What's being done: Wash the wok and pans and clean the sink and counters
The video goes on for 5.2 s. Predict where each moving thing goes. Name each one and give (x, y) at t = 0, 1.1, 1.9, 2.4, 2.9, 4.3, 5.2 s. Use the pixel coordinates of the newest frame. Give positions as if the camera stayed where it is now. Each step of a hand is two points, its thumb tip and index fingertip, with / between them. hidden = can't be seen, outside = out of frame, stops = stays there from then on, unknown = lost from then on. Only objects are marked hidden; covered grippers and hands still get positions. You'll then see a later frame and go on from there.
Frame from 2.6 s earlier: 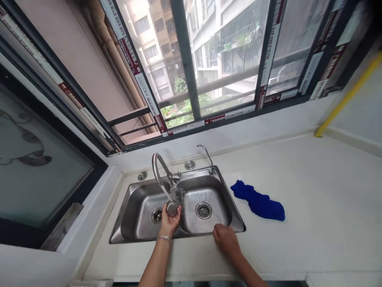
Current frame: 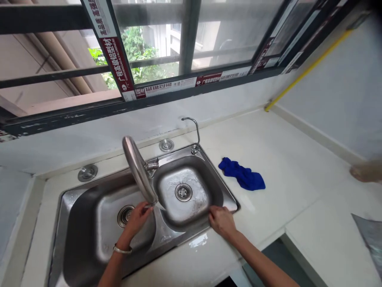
steel sink strainer basket: (183, 192) (183, 195) (183, 220) (180, 198) (180, 207) (184, 206) (162, 208)
left hand: (153, 207)/(153, 204) (167, 229)/(167, 223) (171, 216)/(177, 208) (151, 240)/(158, 233) (162, 247)/(164, 241) (167, 247)/(173, 243) (172, 256)/(179, 249)
right hand: (210, 213)/(207, 214) (188, 199)/(184, 200) (185, 236)/(181, 206) (178, 207)/(176, 189) (183, 218)/(175, 198) (185, 215)/(179, 198) (162, 221)/(162, 198)

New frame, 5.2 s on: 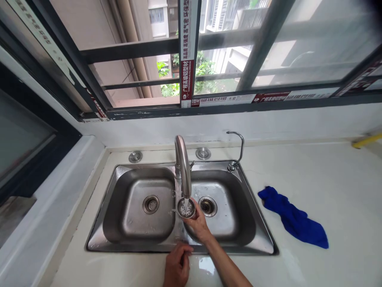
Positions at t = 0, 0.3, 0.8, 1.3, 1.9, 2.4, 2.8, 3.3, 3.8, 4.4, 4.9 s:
steel sink strainer basket: (186, 208) (189, 208) (218, 214) (194, 208) (187, 210) (188, 209) (193, 210) (202, 215) (204, 208) (203, 213) (189, 212)
left hand: (184, 255)/(193, 254) (185, 256)/(193, 254) (185, 256)/(193, 254) (185, 256)/(193, 253) (185, 257)/(193, 255) (185, 257)/(193, 254) (186, 252)/(192, 252) (187, 253)/(194, 252) (198, 231)/(199, 217) (205, 232)/(206, 220) (188, 225)/(186, 215)
right hand: (183, 219)/(188, 199) (187, 220)/(189, 199) (216, 221)/(214, 206) (192, 221)/(195, 199) (185, 220)/(188, 201) (187, 219)/(189, 200) (191, 219)/(193, 201) (201, 221)/(197, 204) (203, 218)/(203, 200) (203, 224)/(201, 204) (183, 220)/(188, 200)

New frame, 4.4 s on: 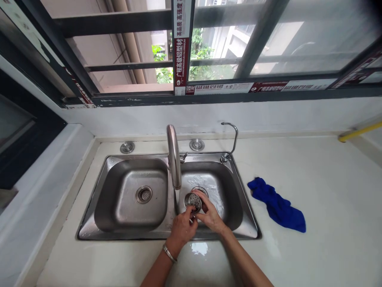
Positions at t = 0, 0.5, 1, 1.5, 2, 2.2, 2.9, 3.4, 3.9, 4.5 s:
steel sink strainer basket: (193, 203) (180, 202) (184, 202) (180, 200) (181, 203) (178, 203) (185, 203) (186, 198) (206, 196) (201, 193)
curved steel gooseneck faucet: (173, 149) (173, 149) (173, 149) (173, 149) (173, 149) (173, 149) (173, 149) (173, 149) (173, 149) (172, 140)
left hand: (194, 220)/(196, 209) (179, 214)/(177, 205) (182, 203)/(182, 203) (174, 198)/(176, 197) (173, 200)/(174, 199) (170, 200)/(171, 199) (182, 214)/(185, 213) (167, 211)/(168, 200) (155, 193)/(152, 178) (176, 183)/(188, 163)
right hand: (193, 213)/(192, 195) (174, 209)/(179, 191) (181, 210)/(182, 191) (178, 211)/(182, 192) (187, 204)/(183, 204) (196, 198)/(193, 197) (184, 211)/(180, 202) (181, 212)/(182, 195) (205, 207)/(203, 191) (206, 200)/(198, 193)

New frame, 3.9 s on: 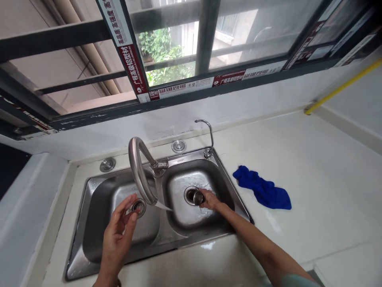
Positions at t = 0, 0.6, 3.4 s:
blue cleaning cloth: (263, 190) (263, 190) (233, 191)
curved steel gooseneck faucet: (137, 161) (138, 156) (150, 146)
left hand: (134, 215)/(130, 199) (149, 202)/(150, 182) (163, 158)/(167, 161)
right hand: (200, 208)/(196, 192) (200, 200)/(191, 195) (238, 202)/(236, 190)

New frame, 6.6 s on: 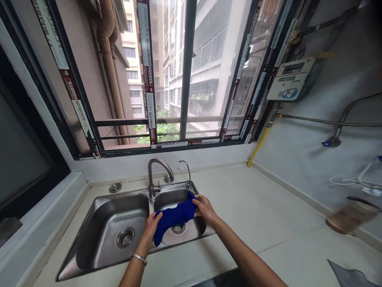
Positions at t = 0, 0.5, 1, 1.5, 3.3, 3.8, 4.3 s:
blue cleaning cloth: (175, 216) (181, 219) (181, 218) (190, 221) hidden hidden (246, 238)
left hand: (164, 211)/(161, 212) (175, 217)/(175, 208) (172, 198)/(172, 201) (186, 212)/(181, 203) unknown
right hand: (191, 199)/(192, 197) (188, 207)/(186, 199) (192, 200)/(198, 209) (195, 204)/(195, 206) unknown

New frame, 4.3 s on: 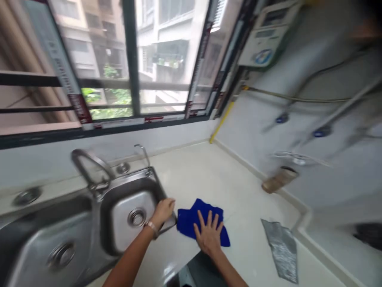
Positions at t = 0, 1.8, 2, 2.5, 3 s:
blue cleaning cloth: (202, 222) (203, 226) (223, 233) (177, 213) (160, 180)
right hand: (195, 224)/(199, 211) (204, 235)/(197, 219) (218, 240)/(215, 225) (175, 222)/(168, 215) (156, 185)/(153, 181)

